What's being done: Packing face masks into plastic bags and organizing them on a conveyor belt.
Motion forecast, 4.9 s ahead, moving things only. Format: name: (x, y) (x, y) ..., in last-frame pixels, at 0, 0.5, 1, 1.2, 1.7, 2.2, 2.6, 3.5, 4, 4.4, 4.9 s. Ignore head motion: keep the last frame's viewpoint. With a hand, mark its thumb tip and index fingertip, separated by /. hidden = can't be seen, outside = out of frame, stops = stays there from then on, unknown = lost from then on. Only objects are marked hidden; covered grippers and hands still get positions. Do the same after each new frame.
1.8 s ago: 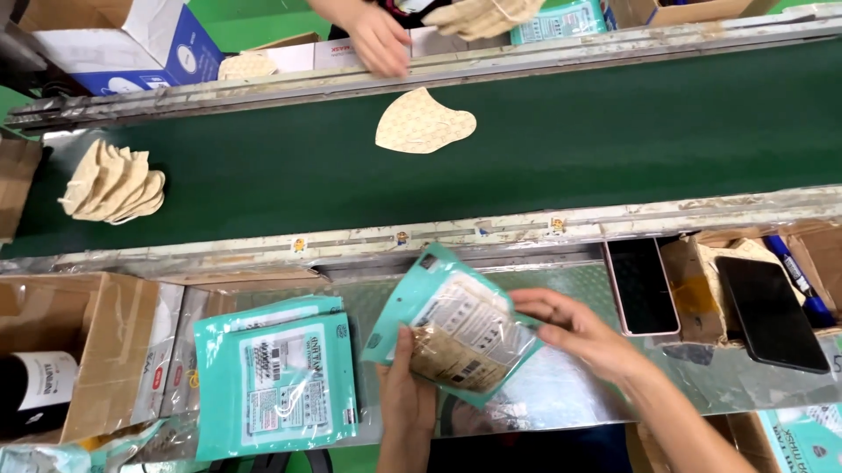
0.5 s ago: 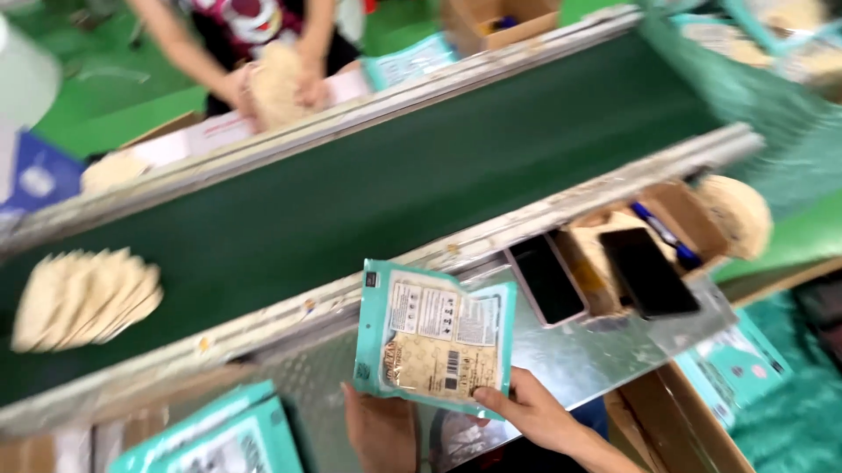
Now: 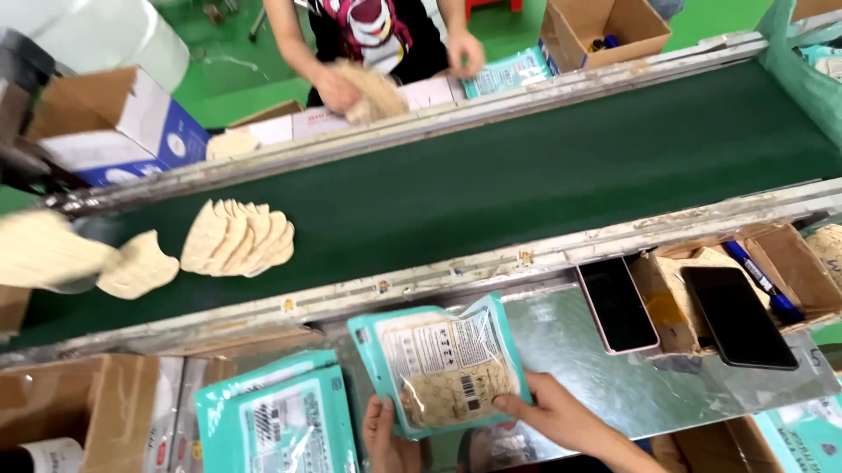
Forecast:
filled teal mask bag: (441, 367) (462, 324) (467, 265) (454, 281) (456, 278) (545, 125) (543, 142) (534, 141) (532, 142) (534, 144) (521, 147)
left hand: (386, 400)/(394, 386) (421, 370)/(418, 353) (439, 380)/(436, 367) (437, 379)/(436, 369) (442, 375)/(444, 371) (438, 373)/(438, 371) (443, 374)/(443, 370) (439, 373)/(442, 364) (441, 370)/(445, 366) (442, 371)/(444, 365) (440, 378)/(445, 365)
right hand: (498, 404)/(484, 393) (515, 351)/(503, 325) (520, 306)/(506, 301) (511, 314)/(498, 308) (519, 324)/(501, 316) (531, 207)/(527, 194) (529, 214)/(526, 203) (526, 214)/(523, 207) (526, 215)/(523, 207) (527, 215)/(523, 208) (521, 218)/(515, 211)

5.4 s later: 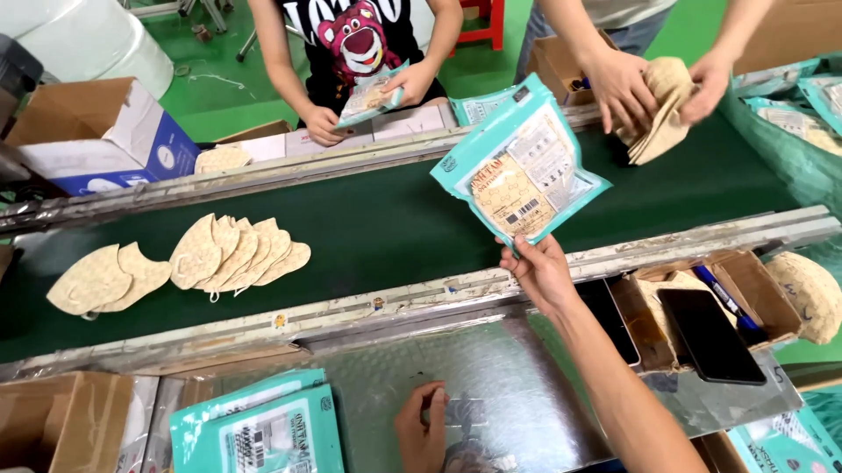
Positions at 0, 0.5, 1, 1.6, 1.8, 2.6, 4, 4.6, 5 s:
filled teal mask bag: (520, 168) (496, 200) (496, 201) (496, 202) (495, 202) (499, 188) (490, 192) (491, 205) (492, 206)

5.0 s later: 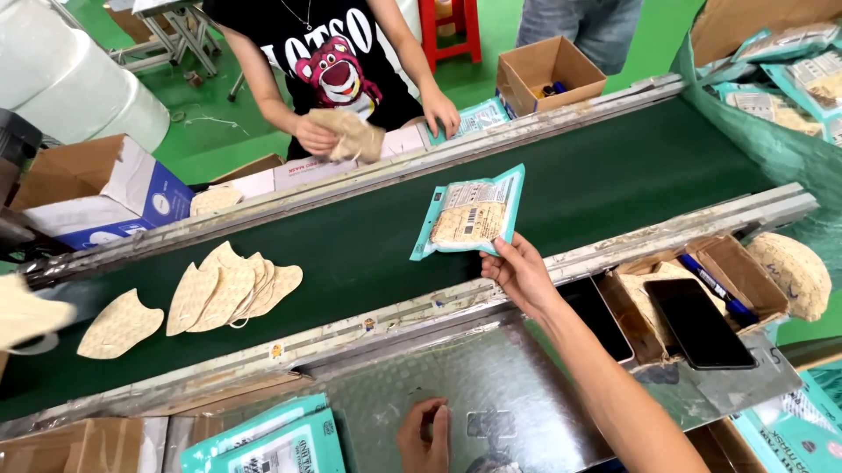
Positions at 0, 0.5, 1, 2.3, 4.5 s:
filled teal mask bag: (470, 215) (470, 212) (463, 196) hidden hidden
stack of beige face masks: (232, 289) (232, 289) (232, 289) (232, 289) (461, 411)
left hand: (441, 408)/(442, 403) (442, 408)/(443, 405) (442, 410)/(443, 405) (428, 437)/(429, 433) (470, 440)/(429, 410)
right hand: (501, 238)/(491, 240) (503, 239)/(494, 240) (501, 241)/(490, 238) (419, 368)/(412, 365) (490, 444)/(454, 370)

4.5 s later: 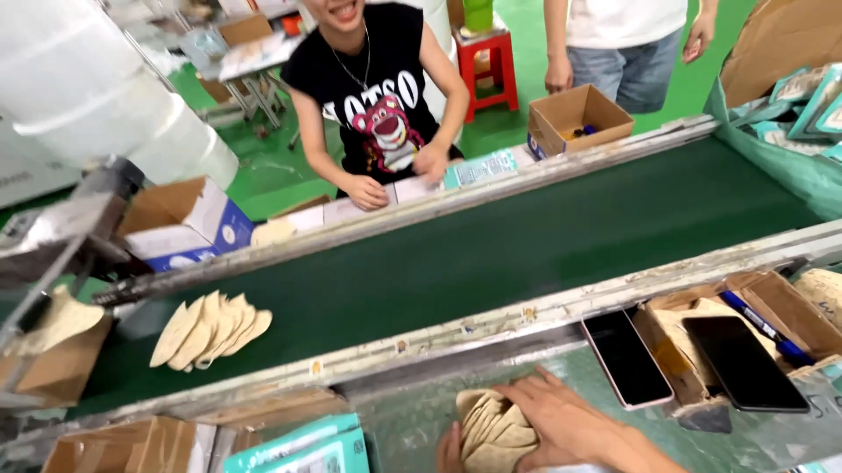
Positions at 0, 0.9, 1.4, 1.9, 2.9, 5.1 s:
stack of beige face masks: (495, 428) (495, 441) (486, 432) (463, 410) (451, 423) (474, 466)
left hand: outside/(464, 437) (513, 471)/(470, 421) (502, 457)/(468, 416) (468, 440)/(461, 415) (473, 446)/(458, 416) unknown
right hand: (526, 470)/(489, 391) outside/(478, 379) outside/(489, 367) (475, 440)/(466, 364) (484, 457)/(449, 378) outside/(481, 447)

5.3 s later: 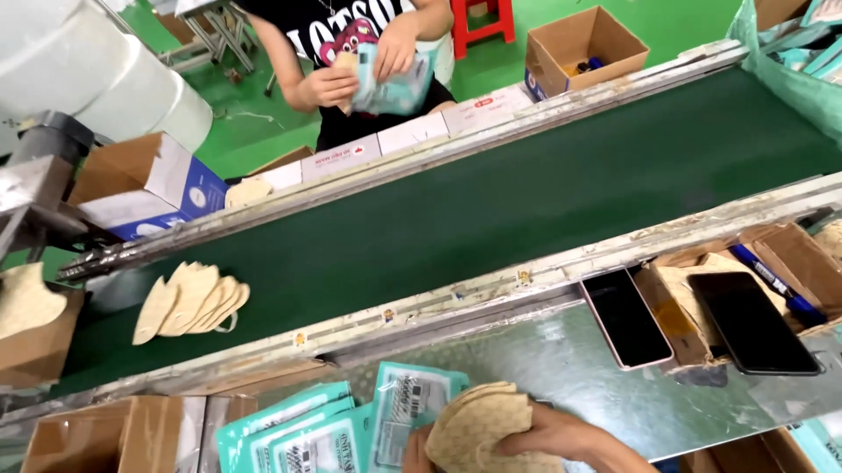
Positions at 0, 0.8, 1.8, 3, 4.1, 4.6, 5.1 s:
stack of beige face masks: (484, 428) (508, 433) (498, 428) (510, 403) (520, 389) (519, 391) (521, 414)
teal plastic mask bag: (413, 414) (401, 396) (394, 375) (417, 430) stops
left hand: (444, 441)/(437, 424) (428, 430)/(421, 412) (454, 402)/(446, 380) (509, 432)/(487, 392) (519, 422)/(495, 386) (526, 422)/(486, 379) (516, 438)/(498, 400)
right hand: (501, 447)/(481, 410) (507, 439)/(490, 414) (485, 422)/(476, 391) (541, 427)/(505, 374) (553, 361)/(546, 328) (553, 409)/(540, 333) (541, 456)/(523, 356)

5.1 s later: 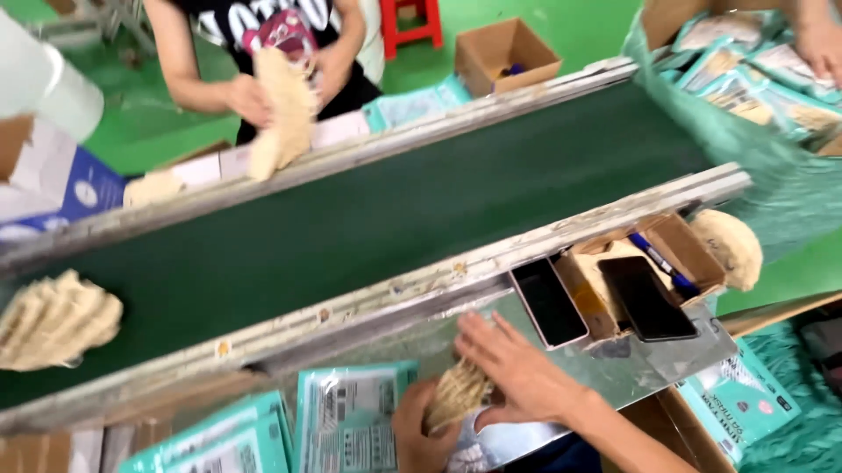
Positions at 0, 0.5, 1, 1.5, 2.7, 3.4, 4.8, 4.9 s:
stack of beige face masks: (459, 392) (469, 393) (482, 408) (505, 444) (447, 430) (437, 428) (426, 414) (424, 413)
teal plastic mask bag: (353, 420) (353, 420) (353, 420) (350, 412) (349, 417) (341, 398) (342, 384) (349, 383)
left hand: (455, 416)/(437, 382) (470, 407)/(449, 365) (471, 435)/(463, 410) (424, 443)/(415, 436) (401, 453)/(388, 433) (403, 446)/(392, 413) (420, 434)/(407, 412) (395, 442)/(378, 432)
right hand: (478, 428)/(458, 334) (494, 398)/(490, 377) (494, 449)/(466, 395) (514, 448)/(506, 433) (441, 417)/(426, 400) (428, 416)/(421, 406) (440, 396)/(423, 377) (439, 409)/(421, 378)

